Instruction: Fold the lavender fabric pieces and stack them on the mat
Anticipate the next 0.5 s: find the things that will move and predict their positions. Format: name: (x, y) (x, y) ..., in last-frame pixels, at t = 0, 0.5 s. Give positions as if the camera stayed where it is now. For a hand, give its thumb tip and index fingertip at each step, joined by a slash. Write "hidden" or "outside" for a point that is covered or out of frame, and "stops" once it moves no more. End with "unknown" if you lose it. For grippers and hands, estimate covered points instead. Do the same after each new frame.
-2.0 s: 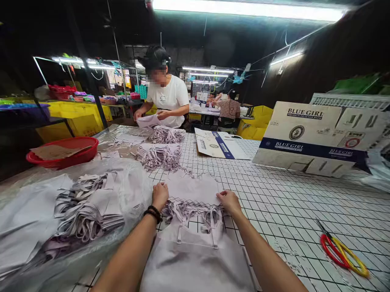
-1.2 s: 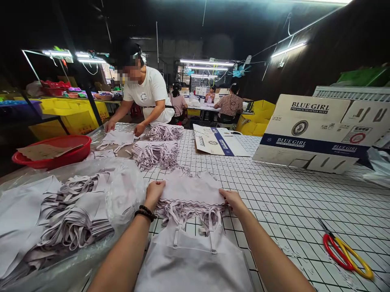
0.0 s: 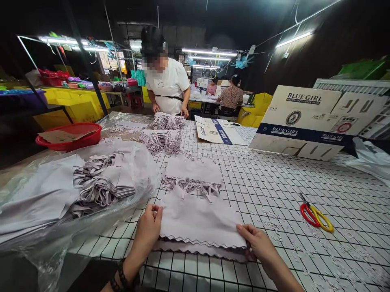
lavender scalloped camisole: (200, 221) (199, 229)
left hand: (161, 209)/(159, 213) (158, 218)/(156, 224)
right hand: (236, 226)/(240, 236) (235, 234)/(241, 245)

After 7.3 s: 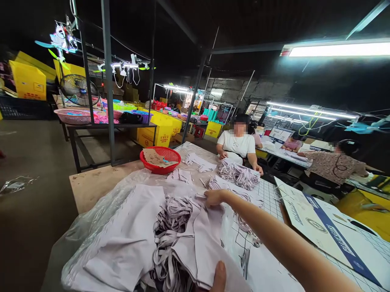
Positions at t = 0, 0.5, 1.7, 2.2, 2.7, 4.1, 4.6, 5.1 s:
stack of lavender camisoles: (204, 242) (206, 244) (216, 254) (204, 249) (198, 239) (202, 241) stops
right hand: (208, 207)/(206, 201) (204, 198)/(202, 196) outside (201, 220)/(197, 217) (203, 214)/(197, 201) outside outside unknown

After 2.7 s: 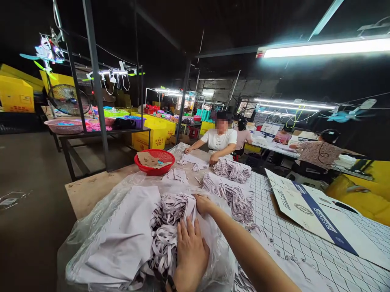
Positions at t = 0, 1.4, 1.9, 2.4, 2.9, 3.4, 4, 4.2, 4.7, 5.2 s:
lavender scalloped camisole: hidden (284, 285) (292, 282) outside outside outside outside outside outside hidden
lavender scalloped camisole: hidden hidden hidden outside outside outside (297, 282) outside outside outside
left hand: (201, 238)/(195, 220) (244, 255)/(242, 242) (249, 244)/(246, 251) outside outside (245, 258)/(240, 252) (248, 242)/(246, 246) (255, 242)/(252, 249) outside outside
right hand: (198, 207)/(191, 197) outside outside outside unknown

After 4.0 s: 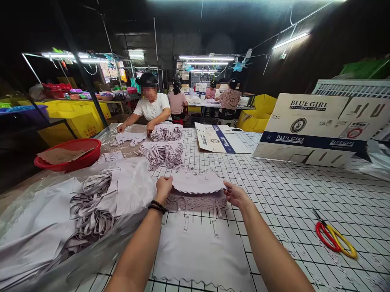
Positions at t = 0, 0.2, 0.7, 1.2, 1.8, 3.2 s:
lavender scalloped camisole: (197, 182) (198, 182) (201, 241) (200, 253) (201, 254) (201, 235)
left hand: (171, 177)/(171, 180) (171, 175)/(171, 180) (164, 238)/(160, 246) (158, 248)/(154, 257) (157, 251)/(154, 256) (172, 183)/(172, 185)

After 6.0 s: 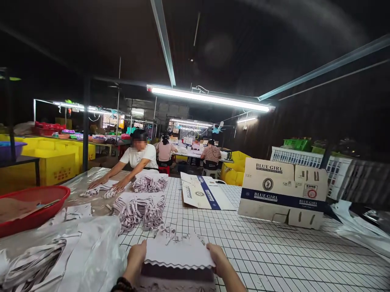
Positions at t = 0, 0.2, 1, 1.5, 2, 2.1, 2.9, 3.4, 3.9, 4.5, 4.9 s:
lavender scalloped camisole: (179, 252) (178, 252) outside outside outside outside outside outside outside outside hidden
lavender scalloped camisole: hidden hidden (173, 264) (173, 264) (173, 264) (173, 264) (177, 262) (178, 262) (180, 250) outside outside
left hand: (143, 239)/(146, 251) (145, 240)/(145, 253) outside outside outside outside (146, 262)/(144, 258) (146, 264)/(146, 258) (147, 239)/(148, 245) outside outside

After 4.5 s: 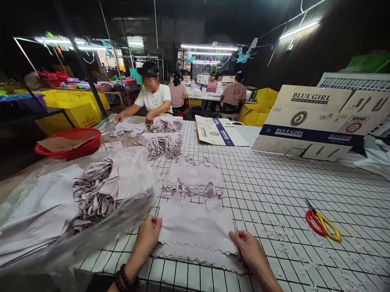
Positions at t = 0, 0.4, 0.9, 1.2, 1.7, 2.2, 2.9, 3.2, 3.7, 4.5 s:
lavender scalloped camisole: (196, 227) (198, 239) (197, 236) (197, 236) (197, 236) (197, 236) (197, 236) (197, 236) (197, 236) hidden
lavender scalloped camisole: (194, 175) (194, 175) (194, 175) (195, 176) (195, 175) (197, 175) (197, 166) (199, 199) (198, 232) (199, 240)
left hand: (160, 217)/(158, 223) (161, 227)/(158, 234) (167, 212)/(166, 209) (171, 176)/(170, 173) (173, 175)/(169, 173) (174, 173)/(173, 174) (172, 162)/(172, 168) (167, 191)/(168, 198) (159, 228)/(154, 238) (163, 223)/(159, 223)
right hand: (230, 229)/(236, 238) (236, 243)/(242, 257) (235, 217)/(240, 223) (222, 179)/(223, 182) (217, 180)/(222, 179) (219, 179)/(221, 178) (221, 166)/(222, 170) (230, 196)/(234, 202) (235, 235)/(239, 248) (238, 224)/(243, 233)

